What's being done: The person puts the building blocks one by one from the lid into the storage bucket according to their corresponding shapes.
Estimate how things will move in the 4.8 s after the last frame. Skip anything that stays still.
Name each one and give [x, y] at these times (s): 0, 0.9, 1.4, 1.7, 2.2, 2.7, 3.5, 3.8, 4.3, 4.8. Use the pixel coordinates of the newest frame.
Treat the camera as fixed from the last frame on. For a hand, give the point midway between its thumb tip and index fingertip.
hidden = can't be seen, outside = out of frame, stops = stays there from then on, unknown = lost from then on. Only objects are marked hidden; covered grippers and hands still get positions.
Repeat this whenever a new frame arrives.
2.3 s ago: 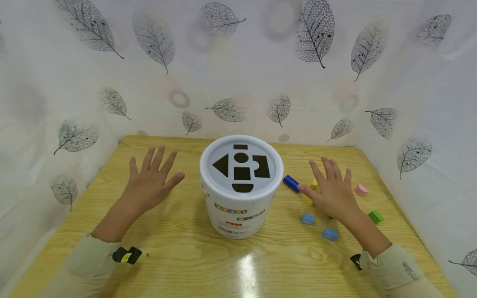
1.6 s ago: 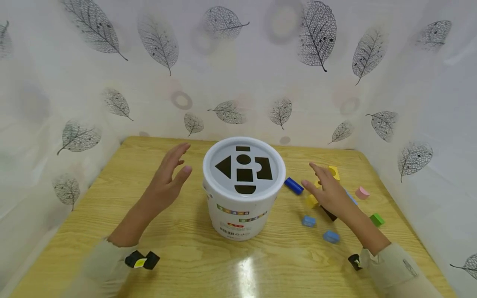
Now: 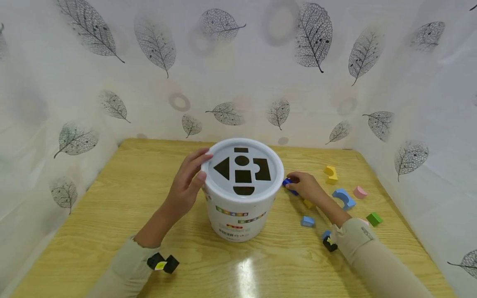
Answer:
dark blue cylinder block: [290, 185] [293, 182] [299, 173] [302, 162] [287, 146] [254, 147] [243, 152] [243, 154] hidden hidden
right hand: [287, 181] [290, 175] [298, 166] [303, 155] [288, 138] [255, 140] [241, 148] [242, 150] [255, 147] [294, 149]

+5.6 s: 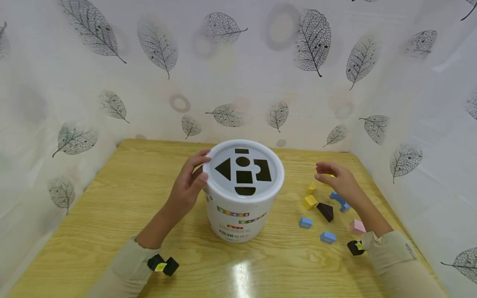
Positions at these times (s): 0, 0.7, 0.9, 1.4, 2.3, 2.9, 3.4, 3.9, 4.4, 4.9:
yellow semicircle block: [312, 189] [312, 189] [312, 189] [309, 188] [306, 185] [305, 162] [292, 157] [267, 168] [249, 179] [244, 186]
right hand: [316, 170] [314, 184] [312, 185] [309, 187] [308, 183] [308, 161] [297, 157] [273, 168] [254, 180] [248, 186]

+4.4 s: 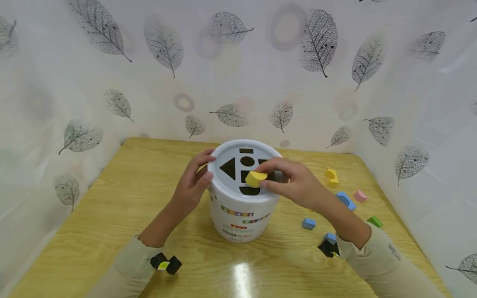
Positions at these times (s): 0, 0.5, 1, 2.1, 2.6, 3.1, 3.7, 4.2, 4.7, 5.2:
yellow semicircle block: [256, 179] [251, 186] [250, 187] hidden hidden hidden hidden hidden hidden hidden
right hand: [259, 180] [253, 186] [251, 187] [272, 174] [343, 168] [366, 186] [382, 213] [383, 219] [378, 218] [376, 220]

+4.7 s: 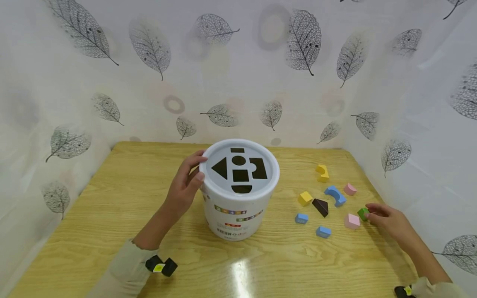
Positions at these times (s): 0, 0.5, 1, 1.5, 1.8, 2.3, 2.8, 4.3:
green rectangular block: [364, 214] [364, 214] [363, 211] [349, 185] [329, 166] [287, 144] [253, 138] hidden
right hand: [367, 210] [365, 212] [368, 209] [354, 184] [332, 165] [291, 143] [257, 137] [241, 146]

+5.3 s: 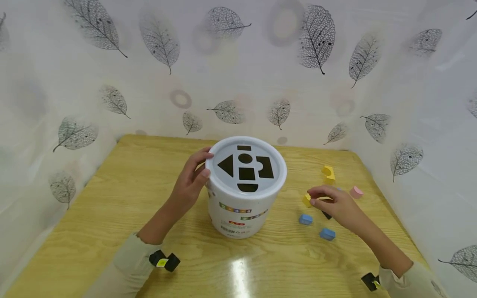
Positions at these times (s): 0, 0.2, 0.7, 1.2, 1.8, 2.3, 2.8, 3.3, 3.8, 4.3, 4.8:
light blue rectangular block: [306, 219] [306, 219] [306, 219] [306, 219] [306, 220] [306, 213] [310, 196] [296, 158] [266, 143] [251, 143] [246, 145]
right hand: [309, 197] [312, 206] [310, 215] [308, 219] [307, 219] [308, 212] [311, 195] [299, 158] [267, 143] [251, 143] [247, 144]

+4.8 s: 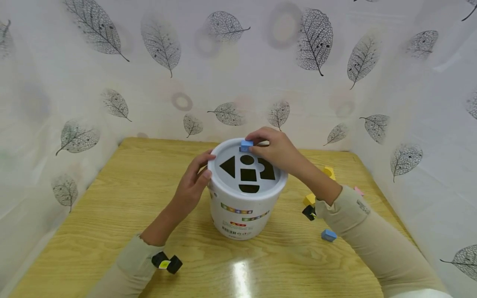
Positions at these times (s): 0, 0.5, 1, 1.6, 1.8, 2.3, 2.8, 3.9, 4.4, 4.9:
yellow cube block: [309, 199] [309, 199] [309, 199] [309, 199] [309, 199] [309, 199] [311, 200] [309, 194] [309, 182] [307, 167]
right hand: [247, 146] [248, 145] [271, 143] [306, 165] [310, 175] [315, 191] [313, 197] [310, 192] [310, 180] [309, 165]

